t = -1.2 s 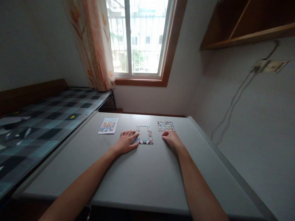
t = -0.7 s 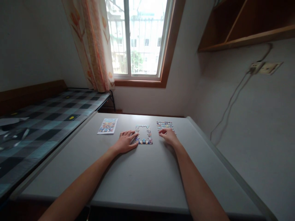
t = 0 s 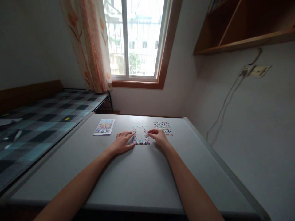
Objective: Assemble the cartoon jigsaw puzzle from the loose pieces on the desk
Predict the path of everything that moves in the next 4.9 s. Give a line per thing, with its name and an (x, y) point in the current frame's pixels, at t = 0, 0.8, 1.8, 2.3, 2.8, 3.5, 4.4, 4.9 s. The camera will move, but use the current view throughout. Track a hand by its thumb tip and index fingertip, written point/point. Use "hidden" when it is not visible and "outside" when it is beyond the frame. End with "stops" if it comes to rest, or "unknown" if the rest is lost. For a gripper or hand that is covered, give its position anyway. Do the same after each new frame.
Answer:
small colorful jigsaw piece: (148, 133) (146, 136) (145, 136) (145, 138) stops
left hand: (134, 143)/(136, 134) (134, 144)/(136, 133) (138, 148)/(143, 144) (138, 148)/(143, 144) (138, 148)/(143, 144) (138, 148)/(143, 144) (138, 147)/(143, 144) (138, 148)/(141, 139)
right hand: (148, 134)/(148, 133) (147, 136)/(147, 136) (147, 137)/(145, 136) (146, 139)/(143, 139) stops

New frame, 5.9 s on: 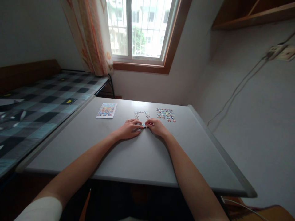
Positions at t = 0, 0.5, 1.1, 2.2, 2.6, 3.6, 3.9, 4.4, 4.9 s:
left hand: (140, 132)/(144, 129) (143, 136)/(147, 129) (145, 140)/(150, 129) (140, 129)/(142, 126) stops
right hand: (148, 126)/(145, 126) (147, 124)/(145, 124) (149, 119)/(149, 119) (143, 125)/(143, 126) (143, 126)/(144, 126) (145, 128)/(142, 127) (148, 124)/(144, 124) (145, 128)/(142, 127) (145, 127)/(141, 127)

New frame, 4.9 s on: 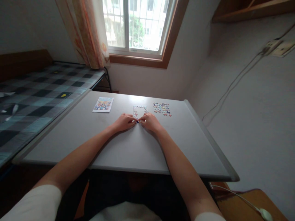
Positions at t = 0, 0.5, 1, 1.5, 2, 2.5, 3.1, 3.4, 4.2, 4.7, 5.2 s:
right hand: (141, 121)/(138, 121) (140, 122)/(138, 122) (149, 115)/(148, 114) (148, 117)/(147, 114) (148, 117)/(147, 114) (148, 117)/(147, 114) (151, 114)/(150, 111) (148, 109)/(150, 108) (146, 108)/(146, 106) (150, 116)/(147, 114) (152, 119)/(152, 117)

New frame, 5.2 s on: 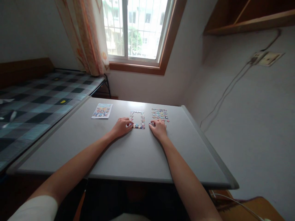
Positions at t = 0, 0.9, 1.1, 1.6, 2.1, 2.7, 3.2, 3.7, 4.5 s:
small colorful jigsaw piece: (151, 124) (151, 121) (148, 119) (148, 119) (145, 121) (142, 122) stops
right hand: (150, 125)/(151, 123) (151, 123)/(151, 121) (148, 121)/(147, 118) (147, 120)/(146, 117) (145, 121)/(146, 121) (142, 123)/(141, 122) stops

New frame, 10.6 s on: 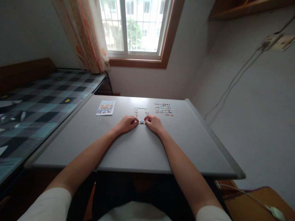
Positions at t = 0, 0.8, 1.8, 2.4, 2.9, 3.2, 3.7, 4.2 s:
left hand: (137, 123)/(138, 124) (137, 123)/(138, 124) (136, 121)/(135, 120) (134, 120)/(130, 123) stops
right hand: (147, 121)/(144, 121) (146, 121)/(144, 121) (149, 118)/(147, 117) (150, 118)/(148, 116) (148, 119)/(146, 117) stops

